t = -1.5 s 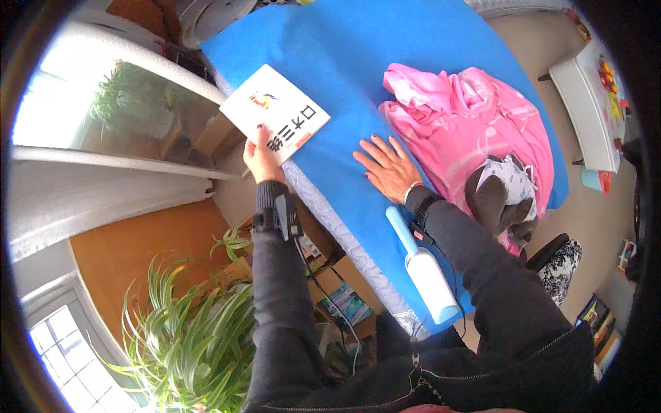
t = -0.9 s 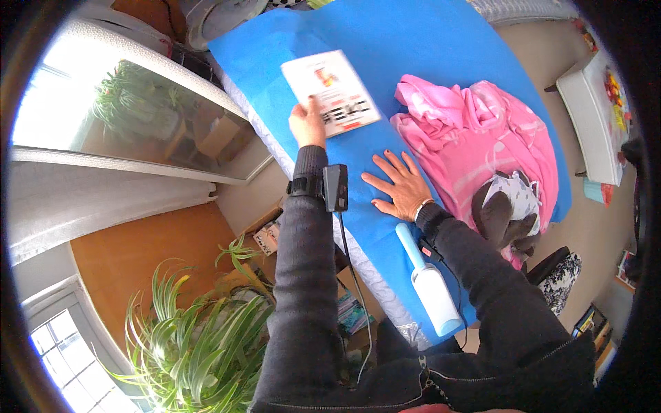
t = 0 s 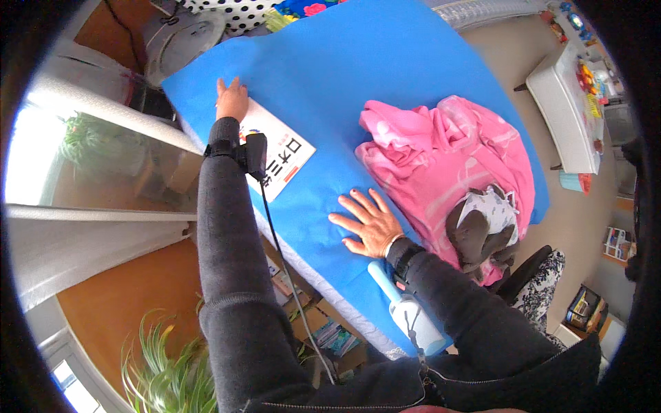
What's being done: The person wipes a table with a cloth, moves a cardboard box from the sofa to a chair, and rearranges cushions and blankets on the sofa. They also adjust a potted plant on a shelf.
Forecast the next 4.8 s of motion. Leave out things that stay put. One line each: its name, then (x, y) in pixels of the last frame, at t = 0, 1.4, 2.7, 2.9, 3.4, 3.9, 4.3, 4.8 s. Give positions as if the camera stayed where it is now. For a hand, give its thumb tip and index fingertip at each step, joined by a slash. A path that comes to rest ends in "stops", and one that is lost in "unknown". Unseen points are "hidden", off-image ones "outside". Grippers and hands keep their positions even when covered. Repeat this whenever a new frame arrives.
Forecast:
white book with black Chinese title: (273, 150) (254, 166) stops
left hand: (243, 90)/(241, 82) outside outside outside outside outside outside outside
right hand: (347, 240)/(333, 216) outside outside outside outside outside outside outside

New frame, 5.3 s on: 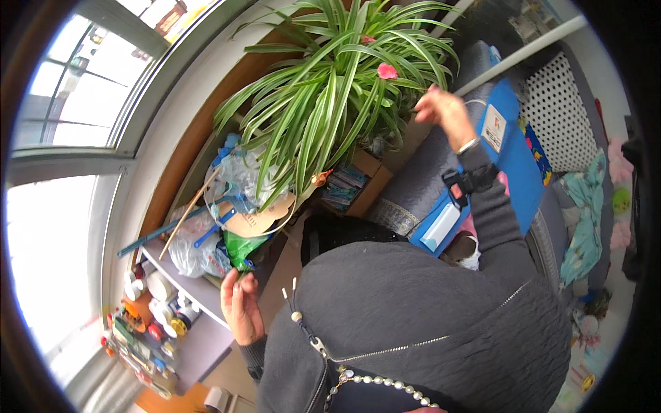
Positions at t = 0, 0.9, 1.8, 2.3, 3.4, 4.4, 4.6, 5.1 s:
left hand: (239, 288)/(234, 271) (293, 204)/(273, 180) (274, 235)/(263, 216) (292, 244)/(292, 231) (299, 152)/(296, 150) (303, 146)/(302, 144) (303, 152)/(309, 155) (241, 297)/(252, 300)
right hand: (433, 86)/(417, 102) (346, 93)/(331, 94) (416, 114)/(406, 112) (413, 110)/(405, 112) (313, 152)/(314, 151) (316, 147)/(314, 142) (317, 141)/(315, 136) (284, 188)/(282, 183)

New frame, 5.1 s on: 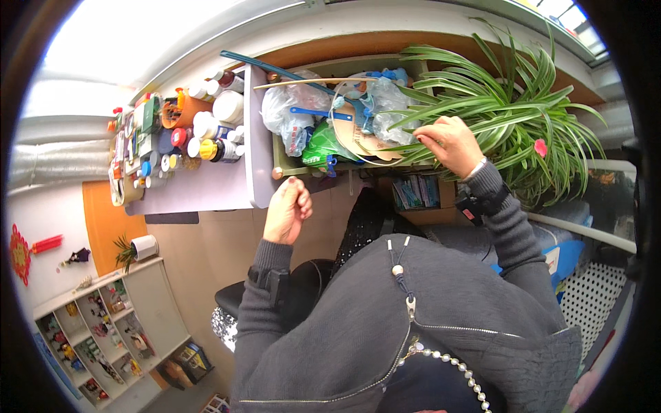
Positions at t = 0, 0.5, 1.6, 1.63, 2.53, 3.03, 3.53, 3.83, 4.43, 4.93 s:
left hand: (297, 179)/(302, 191) (260, 234)/(268, 227) (178, 263)/(183, 262) (184, 265)/(189, 264) (278, 342)/(279, 346) (315, 333)/(312, 339) (319, 338)/(318, 341) (316, 338)/(317, 340) (260, 346)/(263, 346) (242, 297)/(250, 296)
right hand: (422, 139)/(422, 135) (336, 102)/(322, 96) (288, 169)/(282, 168) (280, 173)/(275, 172) (233, 208)/(236, 197) (231, 275)/(231, 265) (223, 298)/(234, 282) (234, 293)/(240, 274) (184, 289)/(191, 286) (162, 289)/(167, 288)

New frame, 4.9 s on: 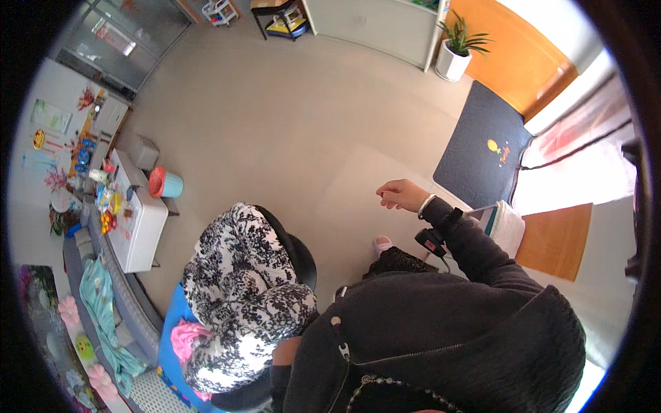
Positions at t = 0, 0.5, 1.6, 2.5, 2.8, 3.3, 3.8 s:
small dry leaf piece: hidden hidden hidden (155, 131) (137, 135) (129, 154) (140, 170)
left hand: (302, 341)/(300, 344) (310, 348)/(309, 353) (230, 157)/(235, 150) (152, 156)/(156, 151) (140, 180)/(142, 177) (123, 192)/(125, 190) (119, 194)/(121, 193)
right hand: (382, 194)/(378, 196) (358, 175)/(356, 177) (261, 106)/(259, 111) (155, 128)/(155, 130) (137, 134)/(138, 136) (129, 152)/(129, 154) (139, 168)/(140, 170)

